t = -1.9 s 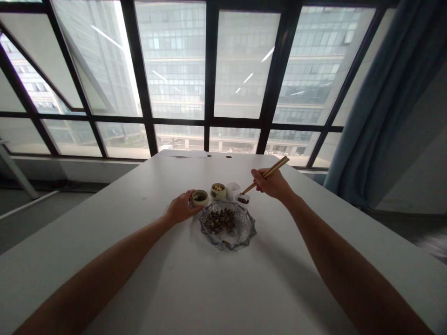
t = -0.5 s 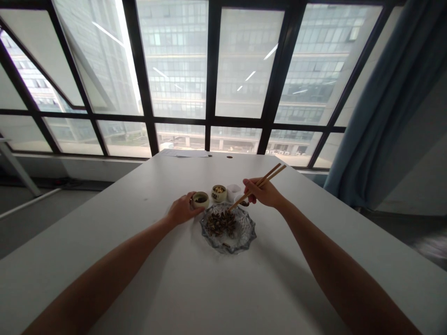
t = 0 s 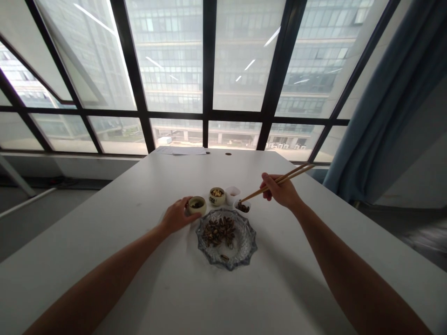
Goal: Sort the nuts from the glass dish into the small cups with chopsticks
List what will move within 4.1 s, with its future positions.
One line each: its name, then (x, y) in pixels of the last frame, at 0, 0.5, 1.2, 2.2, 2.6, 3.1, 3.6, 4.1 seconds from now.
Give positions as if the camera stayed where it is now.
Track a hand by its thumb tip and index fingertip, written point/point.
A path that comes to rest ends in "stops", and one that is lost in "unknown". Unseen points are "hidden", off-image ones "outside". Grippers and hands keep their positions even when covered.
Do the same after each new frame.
pair of wooden chopsticks: (277, 182) (285, 189) (269, 211) (264, 226) (259, 232) (259, 235) (262, 217) (271, 199)
right hand: (261, 172)/(261, 188) (276, 175)/(273, 189) (262, 199)/(253, 213) (255, 215)/(249, 227) (246, 223)/(243, 234) (243, 225)/(241, 236) (257, 205)/(251, 215) (263, 190)/(258, 196)

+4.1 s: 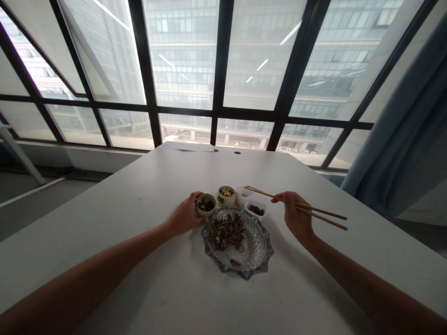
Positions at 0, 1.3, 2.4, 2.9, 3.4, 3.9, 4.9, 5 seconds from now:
pair of wooden chopsticks: (295, 204) (284, 244) (257, 208) (282, 206) (273, 216) (269, 204) (254, 220) (265, 218)
right hand: (286, 191)/(276, 199) (261, 232)/(257, 243) (240, 201)/(238, 208) (266, 193)/(256, 209) (252, 210)/(253, 226) (264, 189)/(257, 206) (236, 214)/(233, 218) (246, 206)/(240, 215)

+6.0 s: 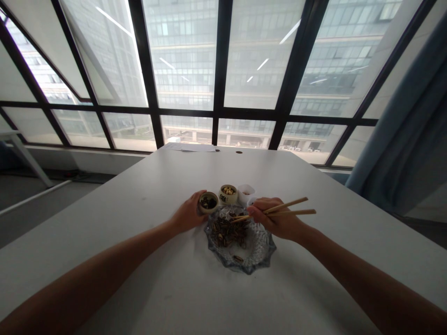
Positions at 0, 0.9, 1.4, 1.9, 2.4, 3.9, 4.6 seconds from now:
pair of wooden chopsticks: (270, 213) (273, 206) (271, 204) (281, 204) (265, 215) (269, 213) (278, 194)
right hand: (249, 208)/(261, 223) (250, 201)/(260, 221) (249, 198)/(255, 215) (263, 193)/(256, 202) (244, 207)/(240, 213) (243, 210)/(256, 225) (265, 182)/(262, 199)

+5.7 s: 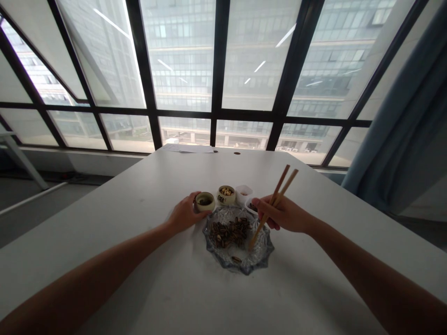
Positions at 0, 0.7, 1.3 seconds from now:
pair of wooden chopsticks: (272, 207) (269, 210) (265, 222)
right hand: (250, 201)/(263, 221) (242, 209)/(253, 225) (237, 220)/(251, 239)

